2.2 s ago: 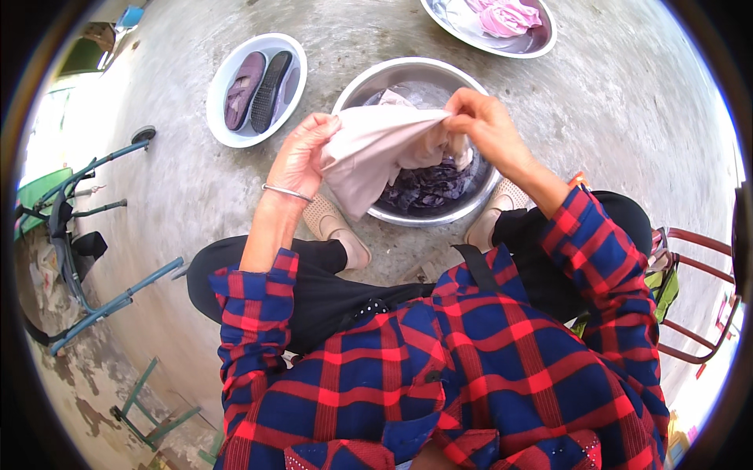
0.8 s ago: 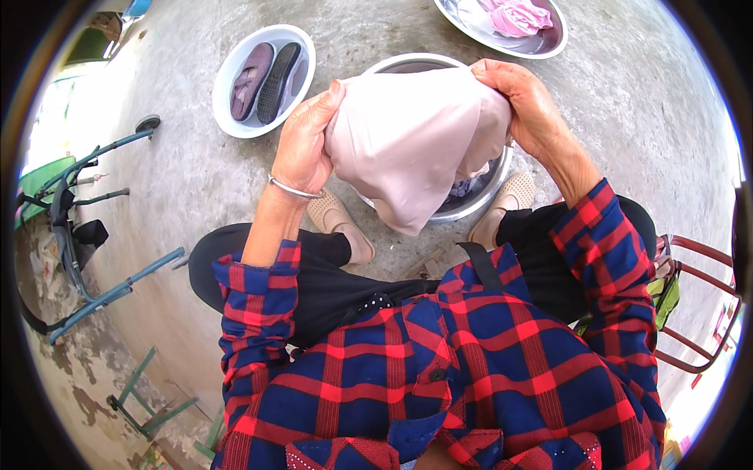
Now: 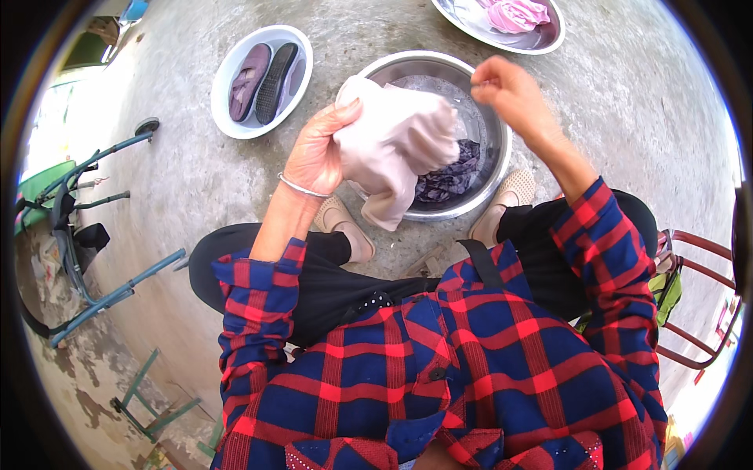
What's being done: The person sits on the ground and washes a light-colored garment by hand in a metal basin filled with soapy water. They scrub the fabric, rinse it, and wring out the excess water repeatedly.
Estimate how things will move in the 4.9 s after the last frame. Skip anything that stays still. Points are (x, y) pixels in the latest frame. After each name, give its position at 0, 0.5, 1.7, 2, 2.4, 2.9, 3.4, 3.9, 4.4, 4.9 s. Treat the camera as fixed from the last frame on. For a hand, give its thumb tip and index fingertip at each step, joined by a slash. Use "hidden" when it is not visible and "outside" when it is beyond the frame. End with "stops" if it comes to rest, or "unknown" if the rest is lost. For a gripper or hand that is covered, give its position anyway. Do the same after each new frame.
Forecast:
pale pink garment: (391, 141) (393, 133) (406, 129) (381, 117) (352, 100) (372, 101) (405, 156) (399, 161) (402, 153) (407, 158)
dark purple patterned garment: (449, 176) (449, 176) (449, 176) (449, 176) (433, 167) (466, 150) stops
left hand: (354, 103)/(373, 95) (341, 96)/(374, 86) (329, 90)/(343, 95) (305, 87)/(319, 75) (276, 65)/(298, 47) (279, 66)/(301, 48) (351, 163)/(360, 157) (333, 168)/(347, 158) (356, 158)/(374, 146) (360, 158)/(376, 148)
right hand: (473, 88)/(472, 85) (429, 125)/(425, 127) (462, 75)/(464, 97) (451, 115)/(452, 111) (442, 192)/(446, 173) (435, 149)/(426, 138) (455, 196)/(458, 196) (441, 123)/(443, 133) (452, 155)/(451, 154) (467, 158)/(465, 158)

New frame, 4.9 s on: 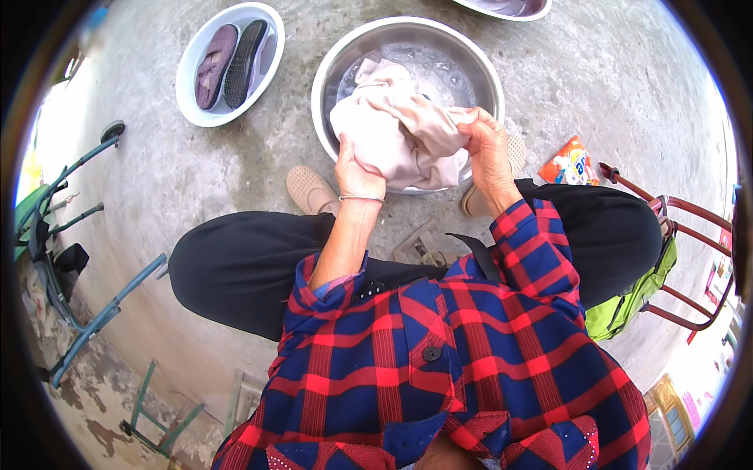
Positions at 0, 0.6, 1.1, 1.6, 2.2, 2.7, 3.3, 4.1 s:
pale pink garment: (398, 129) (405, 127) (423, 127) (427, 145) (410, 135) (412, 133) (405, 121) (418, 107)
left hand: (345, 132)/(361, 120) (370, 114)/(392, 103) (397, 113)/(375, 62) (396, 123)/(401, 125) (365, 107)/(372, 102) (361, 108)/(368, 105) (358, 111)/(367, 111) (367, 102)/(375, 105)
right hand: (463, 126)/(461, 126) (445, 131)/(428, 103) (492, 91)/(482, 81) (463, 108)/(448, 97) (499, 92)/(496, 68) (705, 186)/(700, 164) (571, 145)/(581, 149) (592, 175)/(595, 180)

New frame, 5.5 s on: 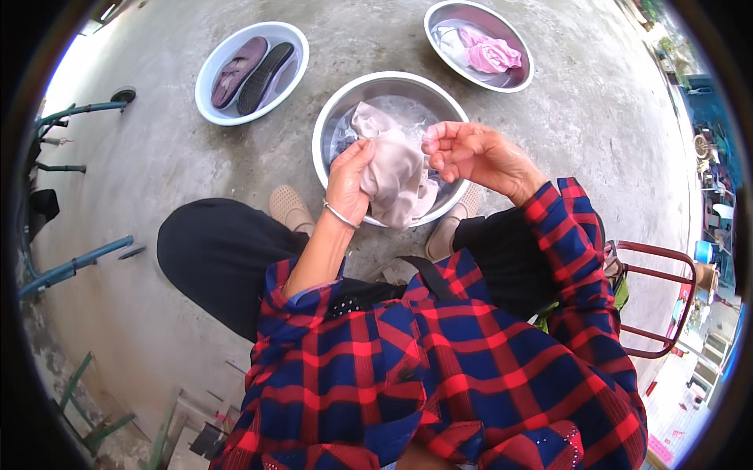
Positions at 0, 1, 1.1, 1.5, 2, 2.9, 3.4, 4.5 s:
pale pink garment: (394, 170) (385, 168) (386, 169) (394, 178) (382, 165) (373, 165) (383, 150) (383, 134)
left hand: (372, 144)/(381, 142) (369, 146)/(376, 142) (371, 146)/(378, 143) (383, 149)/(389, 148) (352, 142)/(359, 138) (336, 123)/(362, 133) (367, 138)/(387, 159) (361, 135)/(382, 153)
right hand: (459, 152)/(433, 139) (416, 181)/(397, 158) (415, 179)/(400, 160) (415, 161)/(402, 154) (407, 180)/(395, 166) (375, 159)/(383, 155) (380, 141)/(391, 147) (376, 153)/(385, 153)

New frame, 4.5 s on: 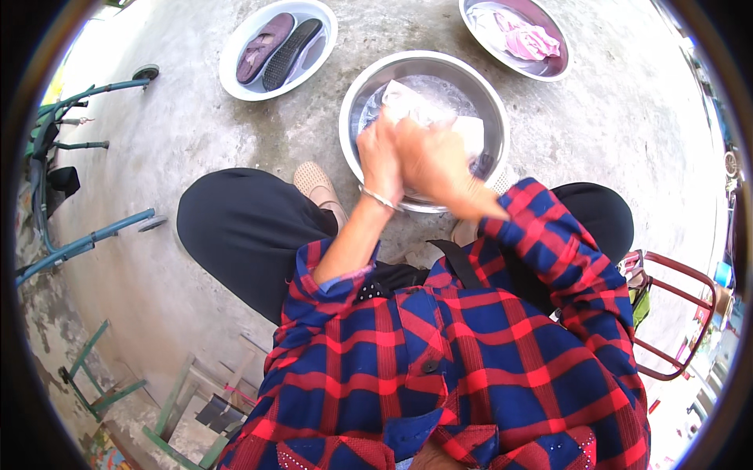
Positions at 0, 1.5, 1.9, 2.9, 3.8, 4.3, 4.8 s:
pale pink garment: (412, 112) (407, 113) (409, 105) (412, 142) (408, 137) (408, 135) (418, 138)
left hand: (389, 111)/(410, 131) (383, 111)/(403, 124) (382, 108)/(403, 123) (354, 94)/(383, 104) (335, 96)/(370, 98) (322, 95)/(379, 102) (384, 110)/(399, 110)
right hand: (404, 131)/(414, 132) (393, 132)/(406, 132) (394, 126)/(410, 131) (446, 117)/(438, 120) (444, 102)/(427, 106) (449, 102)/(436, 103) (446, 112)/(436, 114)

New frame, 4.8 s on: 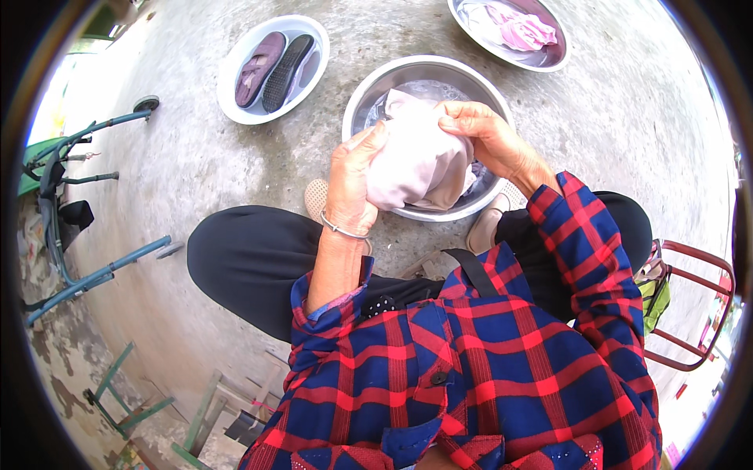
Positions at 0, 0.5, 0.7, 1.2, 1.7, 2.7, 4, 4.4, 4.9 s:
pale pink garment: (418, 153) (414, 153) (411, 154) (403, 155) (420, 160) (427, 141) (420, 132) (414, 140) (417, 173)
left hand: (380, 128)/(396, 125) (366, 124)/(390, 121) (363, 124)/(392, 119) (358, 126)/(385, 119) (353, 126)/(378, 127) (379, 115)/(400, 122) (381, 112)/(407, 117) (379, 123)/(407, 122) (388, 144)/(424, 137)
right hand: (444, 123)/(433, 125) (451, 136)/(428, 115) (452, 133)/(430, 103) (436, 153)/(433, 150) (644, 100)/(632, 93) (576, 227)/(575, 232) (541, 245)/(542, 245) (597, 165)/(599, 170) (420, 144)/(430, 147)

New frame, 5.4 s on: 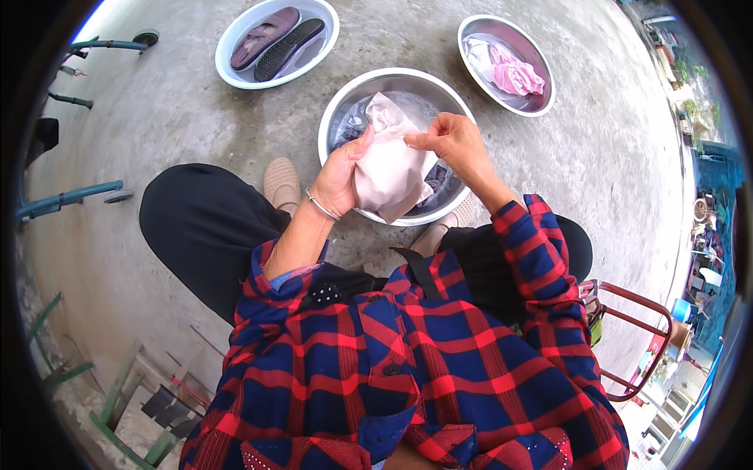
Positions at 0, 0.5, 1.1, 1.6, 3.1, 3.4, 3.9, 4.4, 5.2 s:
left hand: (367, 127)/(400, 134) (364, 125)/(395, 131) (360, 123)/(378, 130) (360, 116)/(371, 120) (374, 126)/(391, 128) (377, 125)/(391, 134) (374, 124)/(390, 130) (374, 126)/(387, 128) (371, 112)/(395, 117)
right hand: (410, 144)/(433, 146) (406, 155)/(410, 151) (399, 150)/(401, 152) (403, 134)/(400, 142) (378, 136)/(388, 137) (380, 137)/(389, 135) (376, 129)/(385, 130) (377, 137)/(383, 133) (392, 107)/(396, 117)

